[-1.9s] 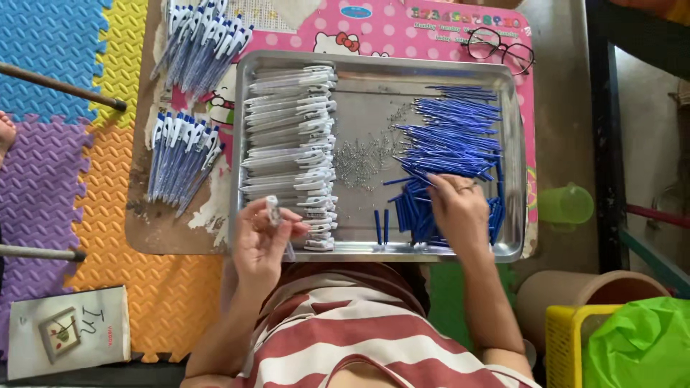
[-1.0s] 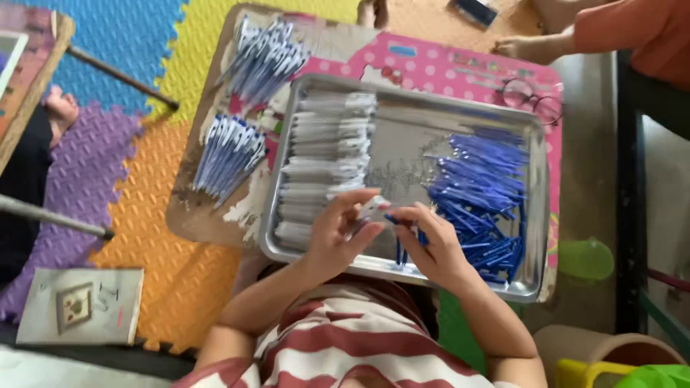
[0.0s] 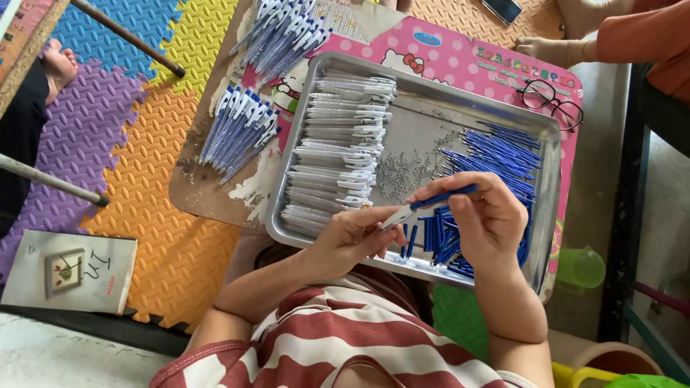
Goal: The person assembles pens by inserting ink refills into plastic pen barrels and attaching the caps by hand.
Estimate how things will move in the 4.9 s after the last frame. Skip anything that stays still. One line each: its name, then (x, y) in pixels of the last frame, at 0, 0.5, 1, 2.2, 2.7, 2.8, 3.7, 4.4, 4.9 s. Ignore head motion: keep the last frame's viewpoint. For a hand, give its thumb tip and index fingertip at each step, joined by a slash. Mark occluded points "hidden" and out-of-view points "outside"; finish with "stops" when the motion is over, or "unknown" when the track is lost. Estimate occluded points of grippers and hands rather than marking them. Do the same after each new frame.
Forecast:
clear pen barrel with white clip: (394, 219) (406, 215) (408, 206) (372, 177) (385, 189) (386, 197) (269, 163) (257, 149) (247, 165)
blue pen plunger cap: (443, 197) (440, 189) (433, 179) (380, 152) (397, 167) hidden hidden hidden hidden
left hand: (392, 235)/(409, 209) (399, 236)/(417, 209) (403, 229)/(421, 194) (378, 202)/(371, 152) (384, 211)/(391, 179) (387, 219)/(393, 188) (261, 168)/(261, 144) (276, 158)/(269, 137) (393, 175)/(399, 169)
right hand: (456, 196)/(444, 186) (437, 189)/(427, 188) (441, 187)/(437, 164) outside (406, 181)/(394, 159) (397, 196)/(393, 173) (440, 226)/(466, 199) (457, 237)/(488, 214) (456, 226)/(463, 210)

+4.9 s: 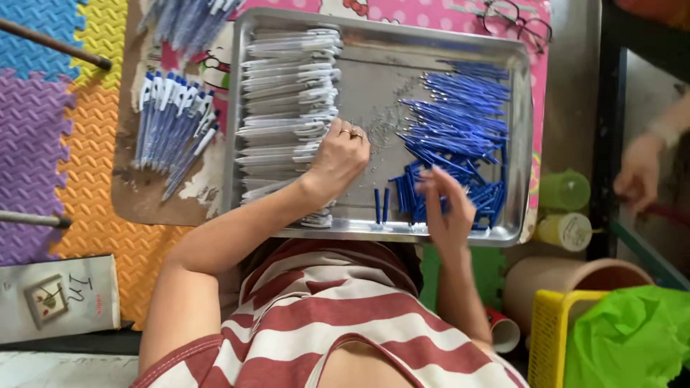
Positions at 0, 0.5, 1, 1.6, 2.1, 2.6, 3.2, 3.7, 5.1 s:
thin blue ink refill: hidden hidden hidden (424, 210) (413, 219) (405, 223) (430, 209) (400, 199) hidden
small metal spring: hidden hidden (372, 152) (369, 202) (369, 209) hidden hidden (363, 197) hidden
clear pen barrel with white clip: hidden hidden hidden hidden hidden hidden hidden (307, 199) (290, 215)
left hand: (356, 142)/(361, 134) (366, 151)/(364, 147) (356, 167)/(368, 157) (354, 203)/(361, 192) (356, 212)/(364, 206) (387, 256)/(391, 220) (308, 173)/(307, 173) (315, 199)/(321, 195) (290, 217)/(286, 209)
right hand: (428, 186)/(432, 168) (447, 161)/(450, 158) (463, 182)/(467, 175) (439, 218)/(432, 213) (409, 227)/(411, 220) (413, 213)/(402, 210) (447, 202)/(436, 199) (410, 203)/(400, 193) (397, 197)/(391, 191)

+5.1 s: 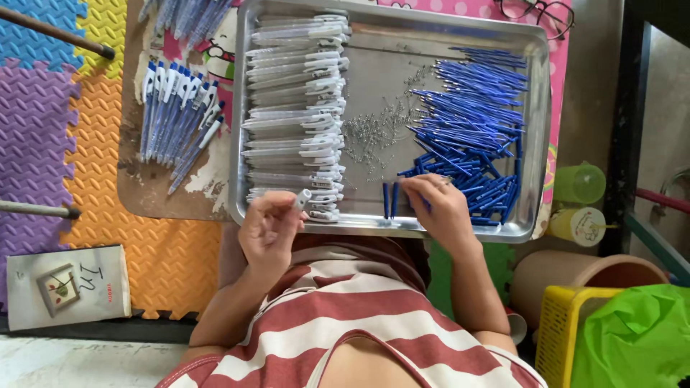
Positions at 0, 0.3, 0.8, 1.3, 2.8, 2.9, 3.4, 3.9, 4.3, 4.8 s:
clear pen barrel with white clip: (295, 207) (340, 249) (326, 230) (320, 222) (364, 228) (364, 227) (369, 219) (387, 216) stops
blue pen plunger cap: (386, 200) (386, 200) (386, 200) (400, 194) (402, 198) (399, 199) (397, 194) (420, 181) (417, 184) (415, 189)
left hand: (296, 210)/(292, 201) (342, 253)/(343, 249) (325, 235)/(323, 225) (316, 226)/(315, 215) (362, 240)/(367, 215) (364, 241)/(368, 214) (366, 235)/(369, 205) (365, 249)/(383, 224) (366, 252)/(385, 227) (367, 254)/(384, 231)
right hand: (405, 189)/(399, 182) (390, 196)/(398, 193) (402, 190)/(409, 191) (398, 200)/(399, 187) (415, 193)/(406, 189) (406, 195)/(399, 191) (392, 198)/(384, 194) (435, 192)/(410, 156) (426, 199)/(402, 163) (414, 211)/(395, 171)

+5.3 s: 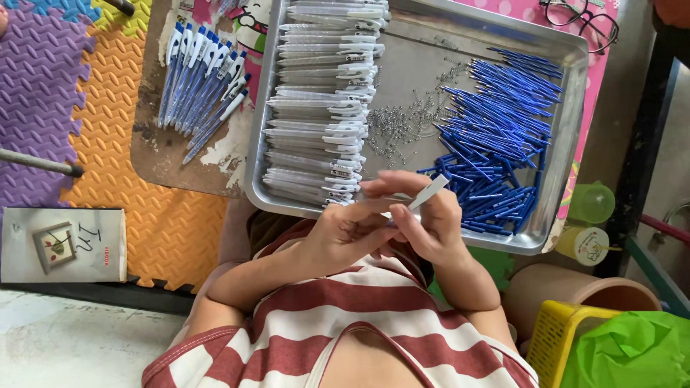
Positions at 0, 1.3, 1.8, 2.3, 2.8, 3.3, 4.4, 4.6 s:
clear pen barrel with white clip: (415, 203) (409, 206) (218, 124) (222, 125) (221, 126) (225, 126) (217, 137) (217, 137)
left hand: (392, 235)/(406, 209) (387, 221)/(398, 204) (219, 137)/(213, 115) (221, 140)/(214, 127) (218, 140)/(215, 127) (235, 146)/(229, 130) (409, 141)/(411, 154) (388, 138)/(402, 141)
right hand: (394, 208)/(382, 173) (396, 206)/(402, 163) (471, 193)/(487, 152) (461, 190)/(482, 153) (465, 194)/(477, 165) (510, 194)/(528, 172) (534, 190)/(534, 179) (527, 189)/(528, 176)

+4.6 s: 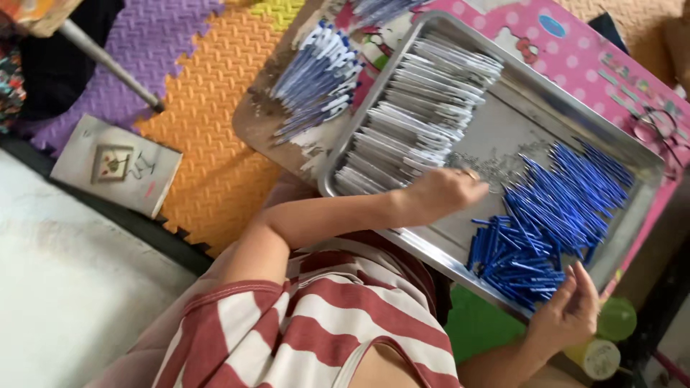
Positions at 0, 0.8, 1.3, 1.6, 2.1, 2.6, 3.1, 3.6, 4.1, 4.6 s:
thin blue ink refill: hidden (515, 217) (539, 296) (512, 270) (492, 264) (465, 239) (468, 239) (502, 255) (510, 250) hidden
clear pen barrel with white clip: hidden hidden hidden hidden hidden hidden (398, 149) (429, 197) (434, 222) (433, 217)
left hand: (457, 183)/(471, 190) (425, 241)/(435, 238) (437, 235)/(445, 232) (447, 246)/(457, 234) (447, 247)/(456, 236) (442, 229)/(455, 197) (411, 155)/(417, 152) (431, 211)/(456, 208) (434, 235)/(458, 228) (432, 229)/(451, 221)
right hand: (575, 278)/(579, 266) (522, 229)/(526, 226) (528, 306)/(536, 285) (516, 277)/(505, 268) (488, 266)/(476, 257) (475, 242)/(469, 234) (475, 244)/(468, 235) (504, 257)/(496, 249) (489, 246)/(578, 246) (460, 253)/(482, 215)

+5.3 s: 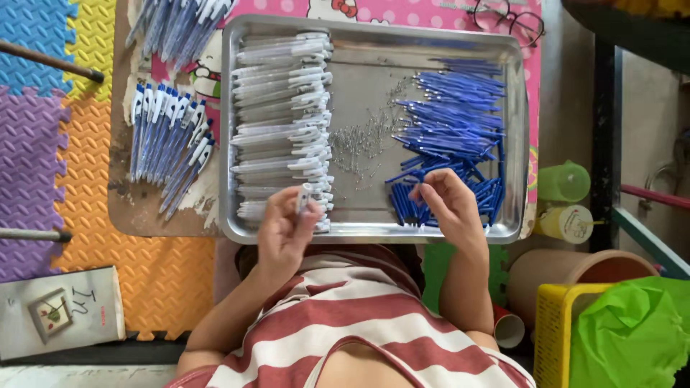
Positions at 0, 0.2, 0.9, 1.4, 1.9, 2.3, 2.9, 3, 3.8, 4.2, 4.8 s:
clear pen barrel with white clip: (302, 204) (340, 208) (352, 204) (364, 214) (371, 213) (373, 210) (372, 204) (375, 214) (384, 204) (383, 203) (395, 205)
blue pen plunger cap: (420, 192) (397, 201) (393, 212) (424, 189) (405, 189) (394, 193) (400, 187) (401, 186) (409, 179) (407, 179) (422, 179)
left hand: (312, 216)/(302, 187) (357, 219)/(352, 193) (366, 219)/(362, 197) (368, 223)/(377, 206) (372, 222)/(382, 206) (372, 222)/(381, 209) (371, 211)/(378, 197) (374, 227)/(383, 211) (380, 232)/(398, 211) (380, 230)/(398, 207) (387, 232)/(407, 208)
right hand: (424, 187)/(423, 182) (399, 219)/(398, 204) (377, 220)/(386, 212) (451, 189)/(444, 179) (413, 187)/(408, 179) (402, 188)/(389, 185) (395, 185)/(385, 182) (400, 192)/(386, 194) (410, 196)/(390, 161) (401, 197)/(386, 164) (427, 177)/(417, 175)

